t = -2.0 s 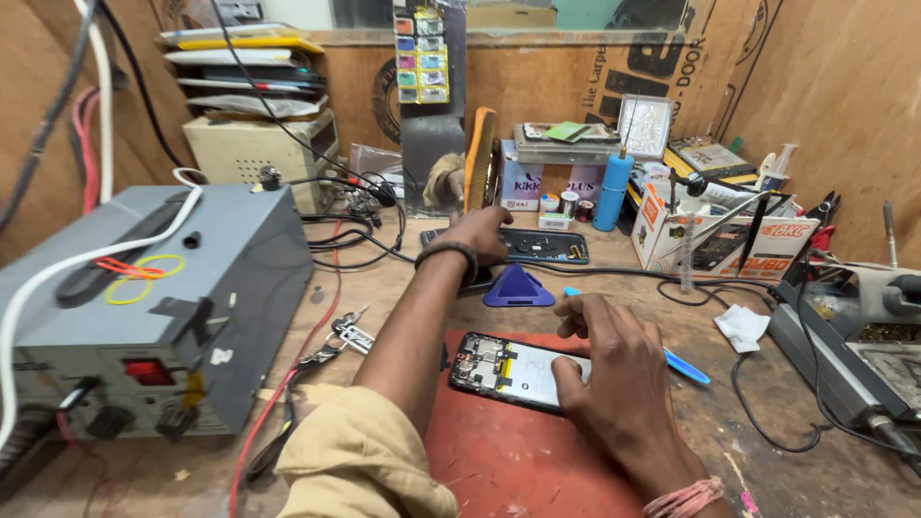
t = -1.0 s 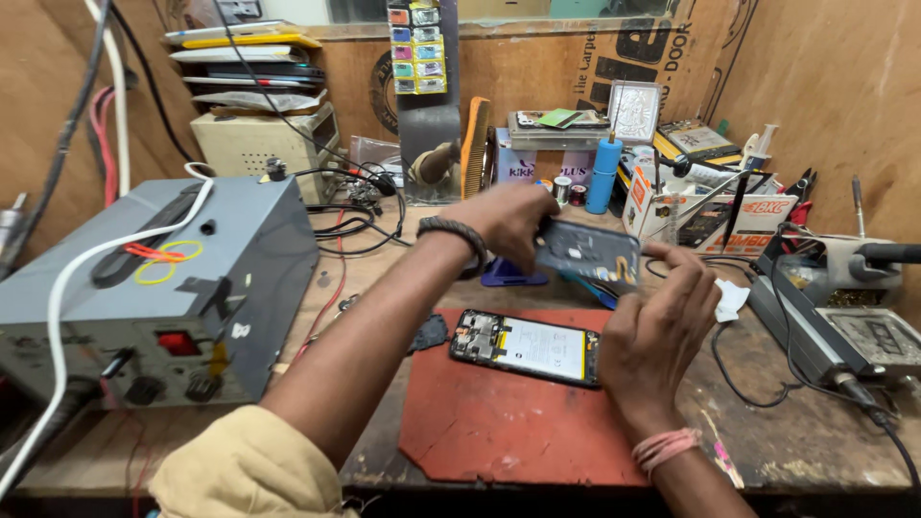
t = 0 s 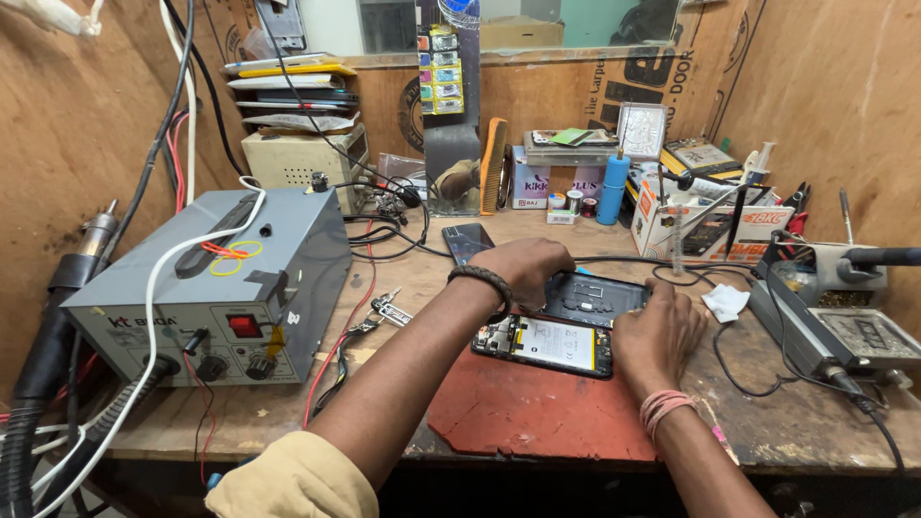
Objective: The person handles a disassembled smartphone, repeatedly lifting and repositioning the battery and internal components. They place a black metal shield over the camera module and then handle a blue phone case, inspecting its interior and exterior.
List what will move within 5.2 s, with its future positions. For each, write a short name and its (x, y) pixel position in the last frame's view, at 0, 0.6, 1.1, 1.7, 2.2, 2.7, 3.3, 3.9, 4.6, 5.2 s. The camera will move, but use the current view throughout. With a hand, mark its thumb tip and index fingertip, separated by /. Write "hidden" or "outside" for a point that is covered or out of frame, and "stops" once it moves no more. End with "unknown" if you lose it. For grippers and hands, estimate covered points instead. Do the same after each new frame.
dark blue phone back cover: (596, 299) (580, 304) (578, 317) stops
small blue fingerprint sensor with flex cable: hidden hidden hidden (639, 326) (638, 324) (589, 322) (523, 319) (526, 306) (522, 318) (522, 333)
left hand: (525, 299)/(570, 272) (508, 286)/(535, 265) (466, 295)/(485, 287) (458, 300)/(475, 291) (457, 298)/(475, 294) (460, 302)/(477, 297) (511, 320)/(504, 299) (507, 311)/(520, 301) (520, 322)/(516, 290) (496, 313)/(493, 307)
right hand: (636, 313)/(653, 280) (637, 315)/(659, 284) (621, 304)/(626, 290) (660, 292)/(660, 281) (651, 323)/(638, 316) (645, 317)/(640, 312) (535, 319)/(538, 305) (543, 305)/(539, 286) (531, 324)/(526, 304) (527, 335)/(525, 326)

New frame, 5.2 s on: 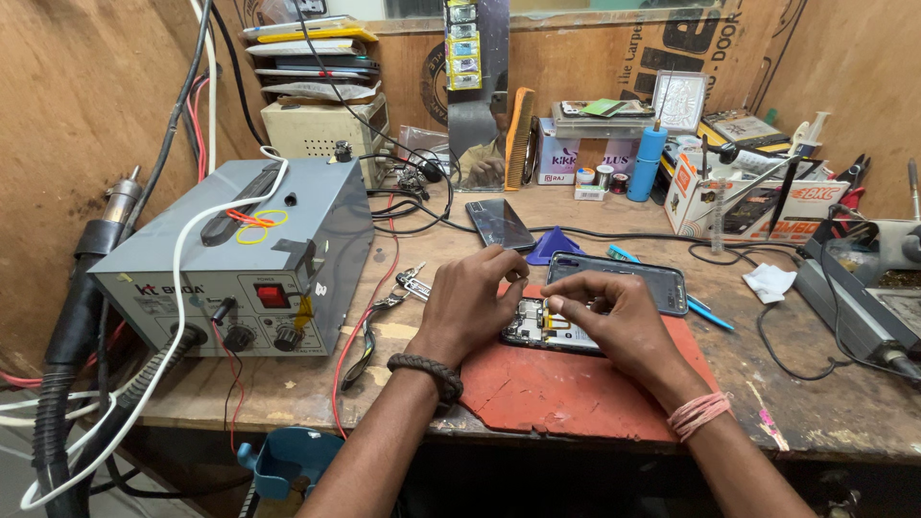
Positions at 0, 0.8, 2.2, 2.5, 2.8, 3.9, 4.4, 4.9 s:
small blue fingerprint sensor with flex cable: (547, 304) (539, 309) (544, 317) (545, 317) (545, 318) (549, 325) stops
left hand: (520, 282)/(517, 276) (522, 303)/(520, 298) (532, 351)/(534, 343) (530, 356)/(536, 346) (530, 356)/(534, 347) (523, 352)/(530, 340) (523, 354)/(528, 347) (521, 361)/(528, 347)
right hand: (552, 305)/(549, 297) (545, 313)/(539, 301) (546, 313)/(543, 305) (549, 314)/(548, 304) (548, 315)/(546, 303) (560, 320)/(548, 293) (572, 337)/(568, 299) (564, 356)/(568, 286)

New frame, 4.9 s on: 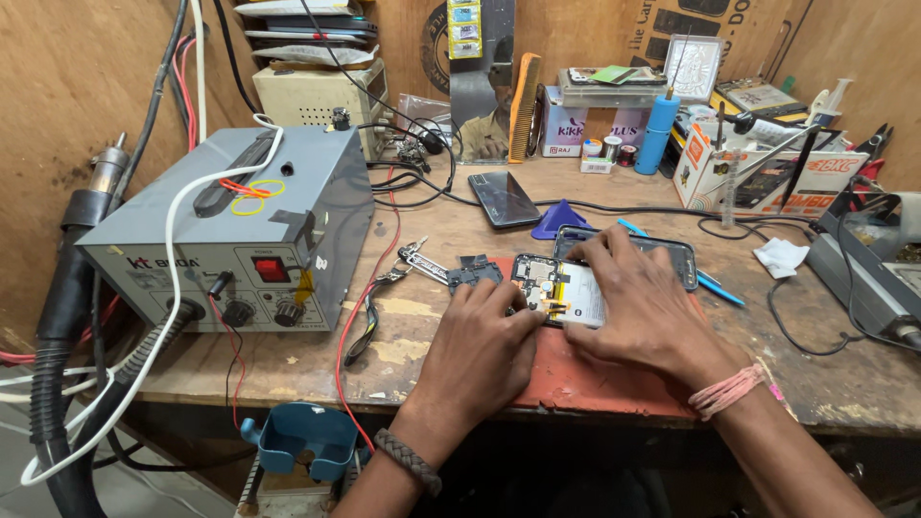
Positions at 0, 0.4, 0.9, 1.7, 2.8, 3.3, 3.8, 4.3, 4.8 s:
opened smartphone with exposed battery: (580, 295) (579, 291) (600, 245) (611, 238) (611, 239) (608, 241) stops
small blue fingerprint sensor with flex cable: (554, 304) (549, 297) (589, 239) (600, 231) (600, 238) (597, 240) stops
left hand: (530, 337)/(537, 324) (531, 335)/(539, 316) (571, 263)/(549, 232) (573, 250)/(575, 222) (569, 255)/(575, 222) (571, 248)/(575, 227) (570, 251)/(576, 226) stops
right hand: (574, 333)/(578, 261) (563, 313)/(572, 264) (583, 265)/(610, 209) (592, 252)/(637, 229) (589, 263)/(638, 230) (585, 264)/(636, 231) (586, 263)/(639, 231) (579, 270)/(631, 231) (582, 265)/(632, 227)

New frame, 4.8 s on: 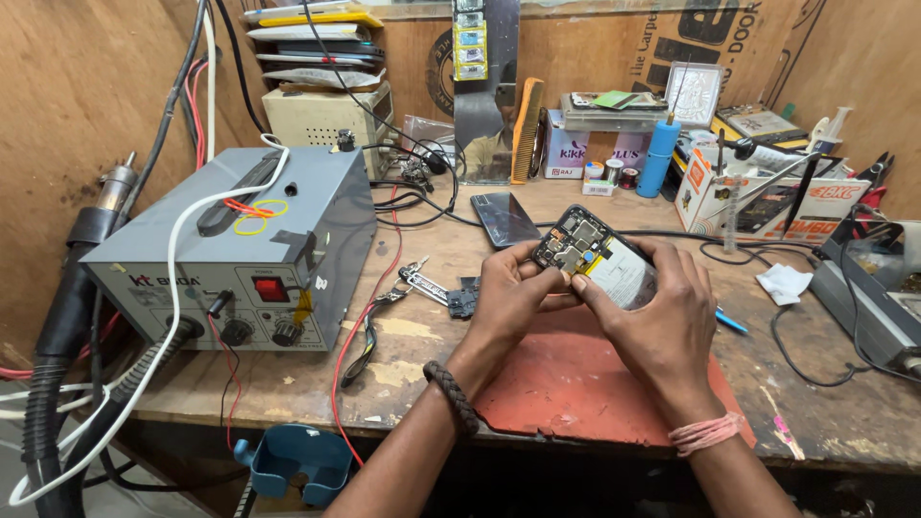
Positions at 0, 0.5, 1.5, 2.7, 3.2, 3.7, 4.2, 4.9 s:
opened smartphone with exposed battery: (600, 262) (601, 262) (591, 273) (588, 283) (583, 296) (602, 272) (596, 275) (593, 273)
small blue fingerprint sensor with flex cable: (589, 258) (585, 258) (575, 270) (559, 278) (548, 292) (567, 273) (562, 279) (564, 282)
left hand: (561, 272)/(568, 249) (561, 272)/(563, 246) (562, 270)/(562, 251) (527, 233)/(537, 265) (535, 257)/(538, 243) (544, 248)/(523, 236) (556, 273)/(546, 244) (563, 268)/(554, 249)
right hand: (580, 285)/(629, 248) (588, 279)/(627, 247) (581, 292)/(609, 251) (580, 302)/(608, 248) (592, 292)/(630, 240) (640, 270)/(637, 260) (632, 269)/(637, 253) (583, 298)/(648, 242)

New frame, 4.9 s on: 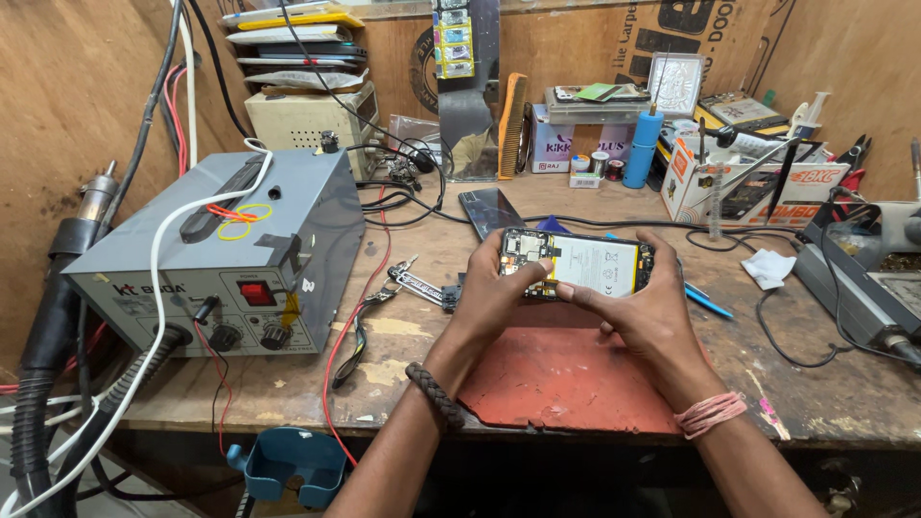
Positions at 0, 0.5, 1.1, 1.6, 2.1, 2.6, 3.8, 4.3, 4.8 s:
left hand: (546, 264)/(537, 246) (531, 247)/(538, 237) (497, 241)/(527, 235) (550, 285)/(540, 253) (537, 278)/(535, 252) (547, 268)/(537, 244) (521, 262)/(535, 251) (541, 297)/(540, 250) (544, 296)/(540, 248)

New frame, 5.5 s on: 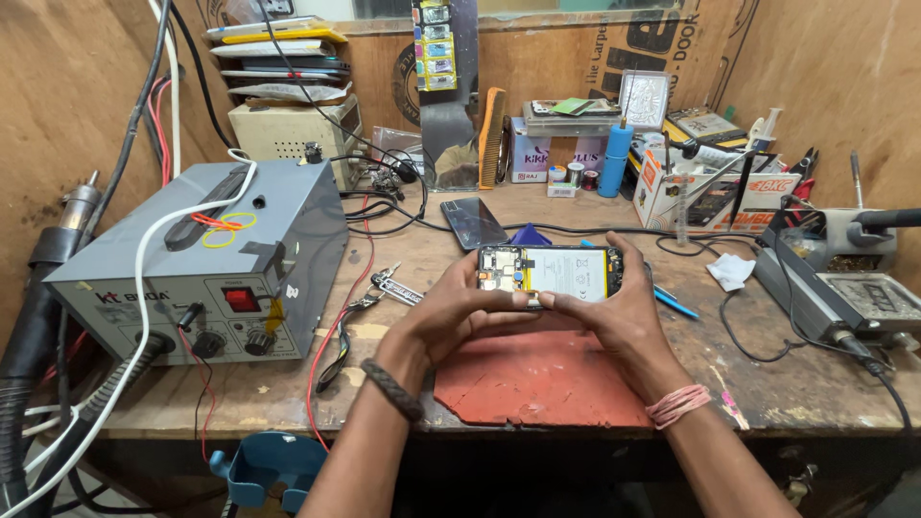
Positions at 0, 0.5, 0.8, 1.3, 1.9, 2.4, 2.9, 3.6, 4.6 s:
opened smartphone with exposed battery: (548, 275) (552, 269) (550, 270) (559, 261) (551, 263) (562, 251) (559, 252) (560, 253) (564, 259)
small blue fingerprint sensor with flex cable: (518, 275) (520, 271) (520, 269) (530, 254) (518, 260) (531, 241) (525, 243) (525, 243) (532, 251)
left hand: (521, 302)/(519, 260) (529, 288)/(519, 253) (530, 300)/(512, 250) (513, 289)/(515, 250) (513, 276)/(517, 257) (507, 270)/(511, 246) (498, 265)/(515, 252) (484, 254)/(511, 250) (510, 281)/(522, 269)
right hand: (545, 302)/(607, 235) (550, 295)/(610, 231) (577, 271)/(599, 235) (622, 250)/(618, 235) (621, 243)/(606, 242) (604, 253)/(600, 242) stops

